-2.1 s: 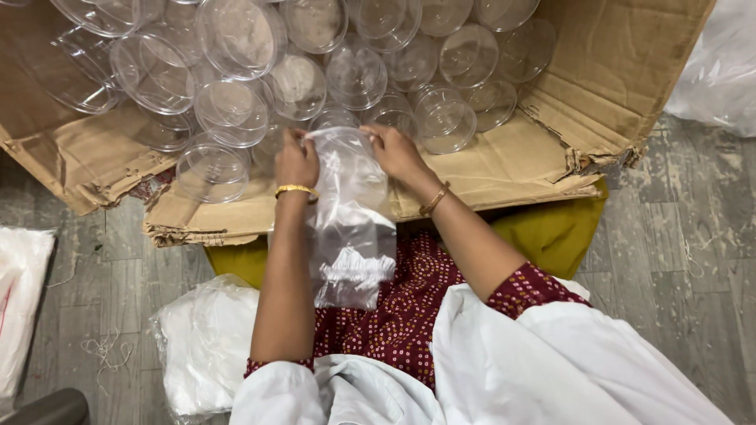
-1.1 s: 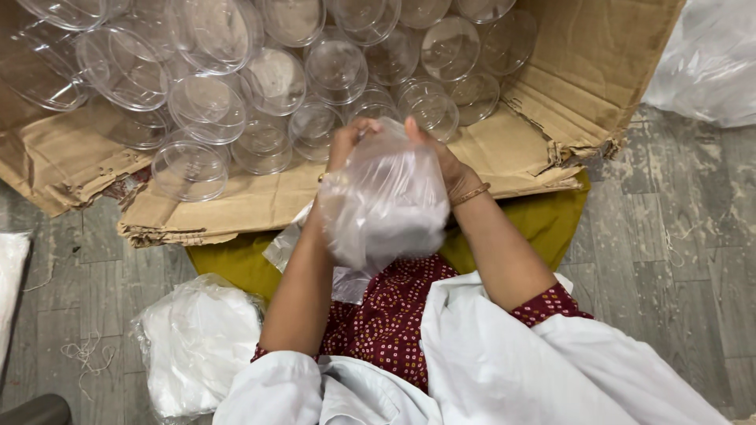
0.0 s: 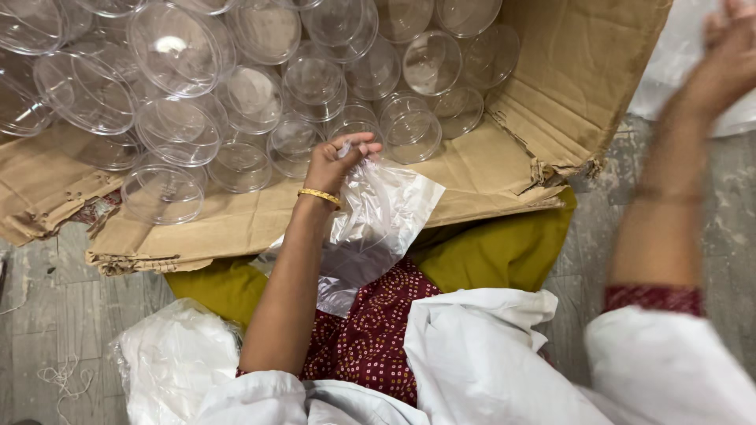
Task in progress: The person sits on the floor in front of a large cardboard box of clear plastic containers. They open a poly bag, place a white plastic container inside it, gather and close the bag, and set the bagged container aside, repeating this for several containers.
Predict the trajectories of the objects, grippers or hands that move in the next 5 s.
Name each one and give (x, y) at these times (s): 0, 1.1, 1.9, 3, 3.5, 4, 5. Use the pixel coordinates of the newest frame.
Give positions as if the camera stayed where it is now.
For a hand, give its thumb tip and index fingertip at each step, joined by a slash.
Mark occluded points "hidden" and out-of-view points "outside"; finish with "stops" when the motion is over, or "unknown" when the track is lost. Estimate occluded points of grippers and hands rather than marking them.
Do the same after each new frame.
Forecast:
clear poly bag: (378, 213) (356, 198) (363, 201) (390, 250) (663, 167) hidden hidden
clear plastic container: (352, 128) (352, 128) (366, 174) (394, 240) (682, 172) hidden hidden
left hand: (365, 148)/(370, 136) (333, 139)/(321, 142) (339, 138)/(336, 134) (384, 133)/(384, 126) (388, 138)/(395, 142) (367, 134)/(389, 140) (341, 130)/(370, 122)

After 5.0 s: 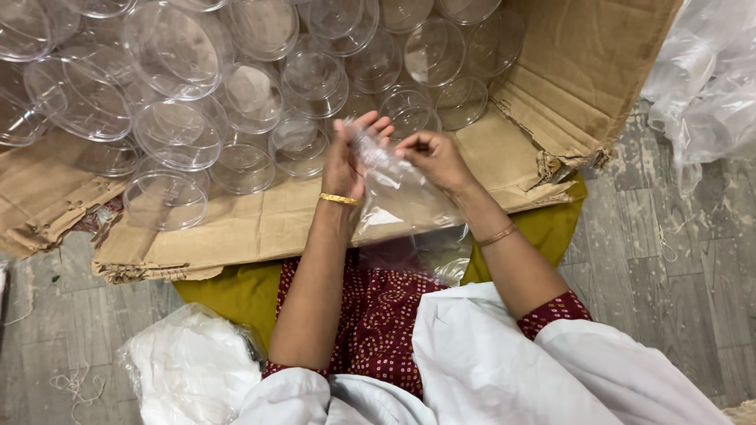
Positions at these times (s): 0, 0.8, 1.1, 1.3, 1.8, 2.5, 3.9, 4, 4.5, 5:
clear poly bag: (404, 201) (416, 182) (428, 173) (434, 177) (400, 155) (512, 166) hidden hidden hidden hidden
clear plastic container: (409, 118) (409, 118) (409, 118) (413, 126) (403, 145) (529, 165) hidden hidden hidden hidden
plastic pack of poly bags: (189, 368) (189, 368) (189, 368) (189, 368) (189, 368) (189, 368) (189, 368) (203, 378) (265, 260) (277, 254)
left hand: (346, 126)/(375, 115) (358, 126)/(360, 139) (378, 113)/(369, 109) (383, 115)/(380, 102) (374, 136)/(380, 136) (400, 136)/(404, 132) (170, 320)/(158, 299) (204, 337)/(191, 303) (229, 178)/(221, 164) (237, 171)/(241, 161)
right hand: (400, 155)/(397, 147) (458, 125)/(454, 137) (436, 91)/(434, 90) (428, 108)/(425, 105) (411, 133)/(402, 137) (578, 138)/(562, 128) (366, 173)/(359, 163) (375, 170)/(368, 163) (389, 144)/(381, 138) (342, 169)/(328, 165)

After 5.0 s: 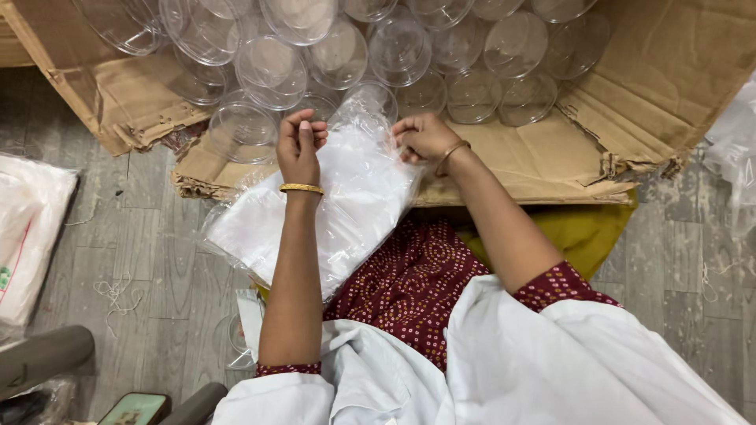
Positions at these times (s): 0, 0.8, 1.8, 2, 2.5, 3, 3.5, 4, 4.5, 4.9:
plastic pack of poly bags: (325, 207) (324, 211) (317, 267) (304, 323) (260, 276) stops
bunch of white poly bags: hidden hidden (366, 179) (346, 210) (341, 169) (348, 155) (347, 165) (340, 174) (332, 184) (335, 180)
clear poly bag: hidden hidden hidden hidden hidden hidden hidden (369, 129) (362, 133) (359, 111)
left hand: (305, 122)/(310, 114) (309, 124)/(315, 118) (320, 228)/(323, 208) (300, 281)/(308, 261) (343, 132)/(340, 91) (343, 97)/(347, 94) (338, 94)/(335, 82) (336, 94)/(339, 94) (306, 86)/(314, 91) (313, 66)/(303, 54)
right hand: (398, 143)/(385, 137) (370, 163)/(376, 148) (383, 137)/(383, 122) (354, 163)/(347, 148) (359, 143)/(352, 99) (368, 119)/(367, 115) (379, 101)/(382, 98) (385, 81)/(377, 81) (397, 87)/(397, 113) (391, 42)/(387, 43)

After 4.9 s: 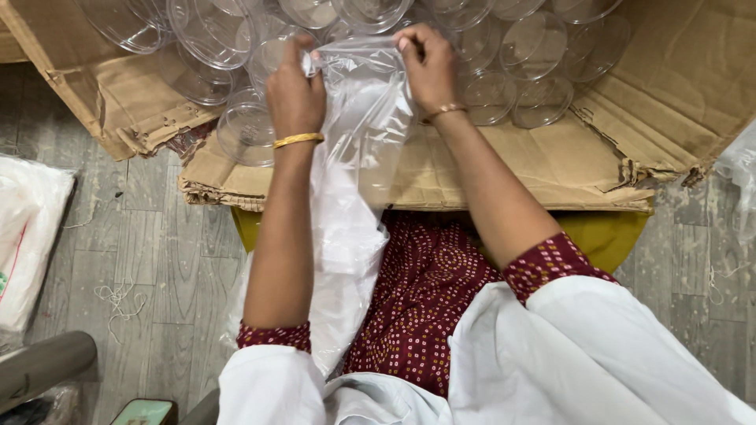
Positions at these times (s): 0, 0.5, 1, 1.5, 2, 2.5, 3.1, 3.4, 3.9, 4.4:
bunch of white poly bags: (343, 183) (368, 208) (365, 219) (382, 194) (405, 175) (420, 158) (411, 170) (364, 182) (348, 191) (374, 204)
clear poly bag: (369, 112) (419, 162) (412, 172) (462, 225) outside hidden hidden hidden hidden hidden
clear plastic container: (358, 65) (432, 136) (419, 146) (475, 208) outside hidden hidden hidden hidden hidden
clear poly bag: hidden hidden hidden hidden hidden hidden (443, 137) (414, 146) (369, 126) (419, 164)
clear plastic container: hidden (371, 82) (371, 82) (371, 82) (371, 82) (371, 82) (371, 82) (371, 82) (371, 82) (434, 145)
left hand: (321, 64)/(311, 52) (402, 119)/(409, 116) (394, 144)/(385, 137) (428, 102)/(431, 95) (420, 114)/(429, 108) (416, 85)/(431, 98) (432, 114)/(431, 106) (369, 93)/(364, 104) (335, 81)/(327, 73) (396, 140)/(388, 138)
right hand: (403, 40)/(400, 42) (457, 119)/(451, 120) (432, 132)/(426, 131) (450, 149)/(432, 158) outside (686, 99)/(678, 92) (470, 112)/(461, 106) (490, 103)/(481, 117) (412, 82)/(404, 70) (443, 140)/(436, 136)

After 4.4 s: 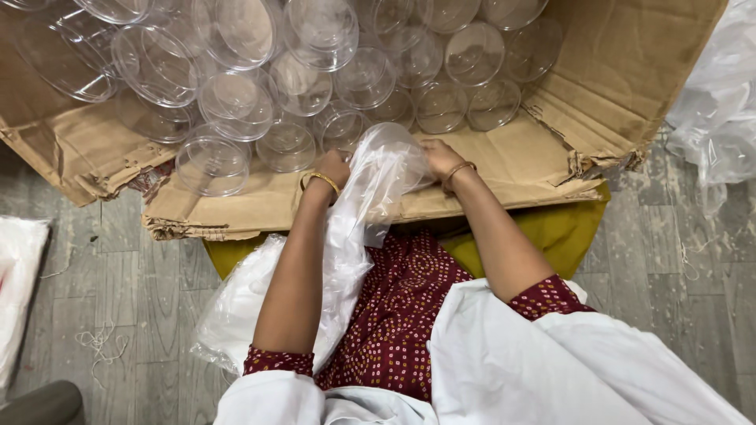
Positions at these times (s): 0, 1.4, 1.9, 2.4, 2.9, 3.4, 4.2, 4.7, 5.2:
bunch of white poly bags: (348, 218) (360, 182) (364, 182) (353, 195) (316, 169) (356, 203) (345, 217) (363, 186) (365, 185)
clear poly bag: hidden hidden (385, 160) (378, 161) (338, 70) (385, 144) (393, 193) hidden hidden
clear plastic container: (320, 32) (320, 32) (320, 32) (320, 32) (320, 32) (384, 127) (394, 176) hidden hidden
left hand: (361, 155)/(355, 154) (356, 120)/(363, 118) (363, 128)/(363, 122) (348, 122)/(353, 131) (285, 34)/(273, 13) (351, 109)/(356, 113) (369, 119)/(370, 126) (348, 106)/(366, 112) (353, 114)/(364, 113)
right hand: (407, 150)/(401, 146) outside (387, 141)/(387, 136) (395, 116)/(386, 126) (373, 1)/(374, 1) (423, 101)/(422, 100) (398, 115)/(365, 138) unknown

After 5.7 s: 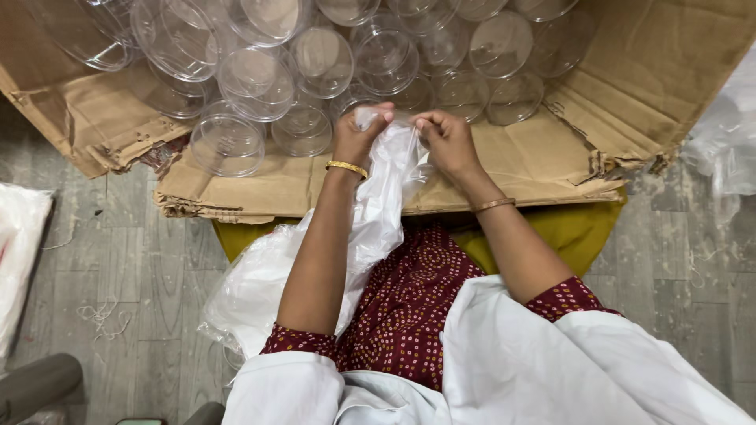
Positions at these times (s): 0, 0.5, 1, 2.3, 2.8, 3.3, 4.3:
bunch of white poly bags: (380, 189) (376, 193) (337, 212) (346, 225) (380, 181) (381, 179) (389, 190)
clear poly bag: (405, 148) (406, 152) (381, 143) (385, 167) (741, 148) hidden hidden
clear plastic container: hidden hidden hidden (401, 150) (754, 147) hidden hidden
left hand: (390, 115)/(388, 106) (392, 118)/(391, 119) (344, 119)/(330, 119) (387, 82)/(388, 83) (385, 99)/(391, 96) (379, 101)/(388, 101) (390, 109)/(393, 105)
right hand: (416, 122)/(410, 122) (422, 115)/(415, 110) (422, 90)/(421, 92) (433, 88)/(383, 97) outside outside (417, 128)/(415, 126)

